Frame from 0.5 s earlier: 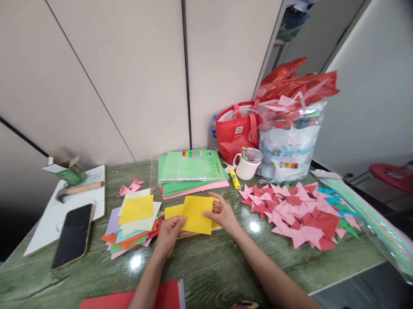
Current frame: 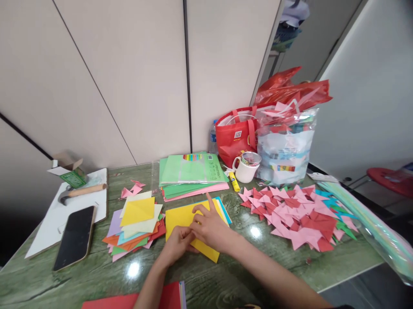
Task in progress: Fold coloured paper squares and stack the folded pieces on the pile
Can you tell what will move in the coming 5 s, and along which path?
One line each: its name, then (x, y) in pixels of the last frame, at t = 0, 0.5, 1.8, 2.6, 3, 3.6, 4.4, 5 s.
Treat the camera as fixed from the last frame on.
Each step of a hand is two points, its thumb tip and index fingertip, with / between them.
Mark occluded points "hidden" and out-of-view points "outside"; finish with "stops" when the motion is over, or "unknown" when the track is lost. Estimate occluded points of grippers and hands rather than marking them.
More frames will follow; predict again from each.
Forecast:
yellow paper sheet: (206, 246) (210, 244) (142, 201) (135, 211) stops
yellow paper sheet: (188, 217) (188, 217) (188, 217) (192, 220) (192, 217) (189, 213) (193, 215) (197, 213)
left hand: (199, 232)/(204, 241) (200, 235)/(199, 246) (150, 212)/(150, 221) (152, 214)/(158, 211) (157, 218)/(166, 218) (182, 218)/(188, 212) (192, 223)/(178, 201) (193, 223)/(187, 208)
right hand: (192, 231)/(192, 231) (197, 227)/(200, 225) (198, 233)/(194, 219) (192, 242)/(189, 232) (200, 230)/(195, 230) (190, 238)/(186, 236) (201, 220)/(203, 217) (204, 218)/(210, 208)

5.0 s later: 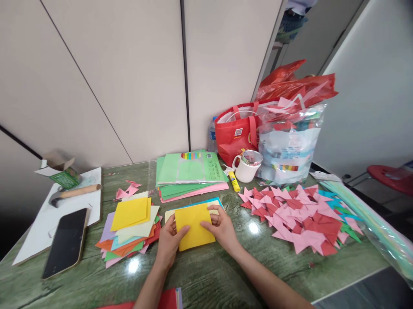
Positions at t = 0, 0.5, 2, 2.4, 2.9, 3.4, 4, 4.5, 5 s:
left hand: (191, 227)/(184, 211) (190, 226)/(187, 213) (190, 226)/(187, 218) (190, 226)/(187, 218) (191, 226)/(188, 218) (190, 226)/(187, 218) (190, 226)/(188, 216) (195, 232)/(192, 219) (196, 232)/(194, 220)
right hand: (202, 223)/(209, 211) (204, 222)/(204, 212) (205, 221)/(201, 218) (205, 221)/(201, 218) (205, 221)/(201, 218) (205, 220)/(205, 214) stops

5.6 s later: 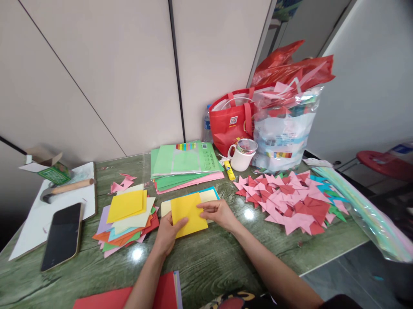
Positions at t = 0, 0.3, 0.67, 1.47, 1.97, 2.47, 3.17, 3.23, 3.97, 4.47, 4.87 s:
yellow paper sheet: (189, 215) (189, 214) (189, 215) (189, 216) (190, 216) (191, 214) (194, 216) (196, 221) (202, 248) (204, 247) (202, 243)
right hand: (200, 217)/(197, 208) (200, 217)/(197, 207) (200, 214)/(197, 206) (200, 215)/(197, 205) (200, 215)/(197, 205) (202, 212)/(199, 203) (201, 212)/(200, 198) (200, 213)/(200, 194) (191, 228)/(192, 229) (199, 219)/(198, 222) (195, 213)/(192, 206)

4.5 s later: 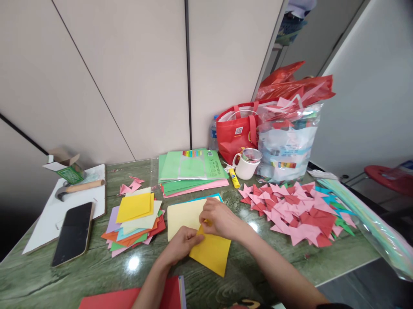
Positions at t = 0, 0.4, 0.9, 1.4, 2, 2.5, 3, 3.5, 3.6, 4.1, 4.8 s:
yellow paper sheet: (211, 250) (210, 244) (212, 232) (210, 225) (132, 209) (135, 206) stops
cream paper sheet: (188, 215) (188, 215) (188, 215) (188, 215) (188, 215) (188, 215) (196, 215) (193, 209) stops
left hand: (206, 238)/(195, 247) (204, 234)/(203, 246) (202, 228)/(207, 237) (198, 222)/(199, 231) (142, 214)/(148, 216) (155, 210)/(159, 208) (159, 212)/(164, 211) (181, 212)/(186, 202) (179, 212)/(183, 201) (188, 214)/(171, 198) (188, 214)/(174, 197)
right hand: (205, 222)/(205, 225) (203, 216)/(200, 209) (206, 209)/(203, 204) (207, 203)/(203, 196) (197, 229)/(193, 213) (195, 235)/(194, 225) (204, 211)/(200, 211) (196, 225)/(191, 223) (193, 232)/(188, 230) (206, 209)/(205, 210) (203, 211)/(204, 211)

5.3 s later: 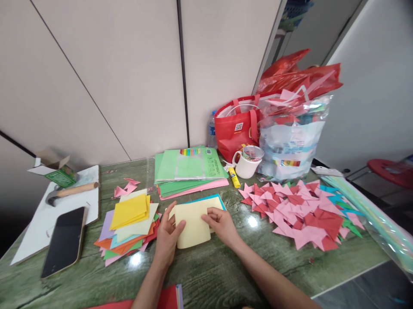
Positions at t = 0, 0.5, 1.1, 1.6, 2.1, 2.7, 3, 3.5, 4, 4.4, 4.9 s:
cream paper sheet: (192, 224) (192, 223) (192, 223) (194, 228) (195, 227) (194, 227) (196, 228) (200, 227) (200, 226) (200, 232) (199, 234)
left hand: (185, 221)/(172, 201) (184, 220)/(172, 201) (185, 220)/(172, 202) (186, 221)/(173, 201) (186, 222)/(174, 202) (189, 225)/(189, 216) (187, 225)/(187, 226) (187, 224)/(188, 227) (189, 223)/(190, 234) (188, 225)/(192, 225) (185, 222)/(186, 227)
right hand: (203, 216)/(203, 219) (203, 216)/(210, 223) (203, 217)/(206, 222) (204, 217)/(203, 219) (204, 218)/(203, 218) (203, 218)/(209, 223) (205, 216)/(210, 221) (208, 214)/(214, 218) (208, 213)/(213, 217) (207, 217)/(212, 220) (206, 217)/(214, 222)

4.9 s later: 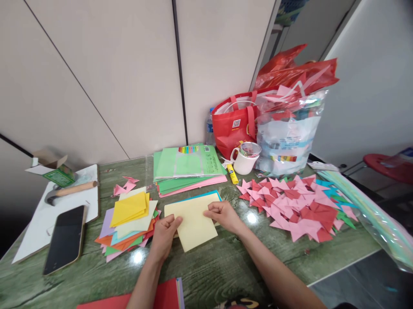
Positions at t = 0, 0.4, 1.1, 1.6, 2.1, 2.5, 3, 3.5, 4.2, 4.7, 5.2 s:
cream paper sheet: (196, 227) (196, 227) (196, 222) (196, 216) (198, 212) (199, 210) (197, 209) (202, 239) (205, 244) (206, 236) (163, 200)
left hand: (184, 218)/(185, 223) (182, 217)/(185, 219) (183, 216)/(187, 223) (190, 222)/(194, 222) (193, 222)/(195, 223) (191, 221)/(192, 224) (183, 217)/(186, 213) (190, 224)/(193, 222) (191, 228)/(196, 229) (191, 223)/(194, 226) (147, 214)/(152, 218)
right hand: (204, 213)/(212, 217) (204, 214)/(212, 218) (205, 211)/(212, 215) (207, 208)/(209, 210) (209, 205)/(210, 208) (210, 204)/(212, 207) (209, 206)/(210, 209) (204, 216)/(201, 210) (201, 224)/(199, 226) (207, 217)/(204, 219) (210, 202)/(210, 205)

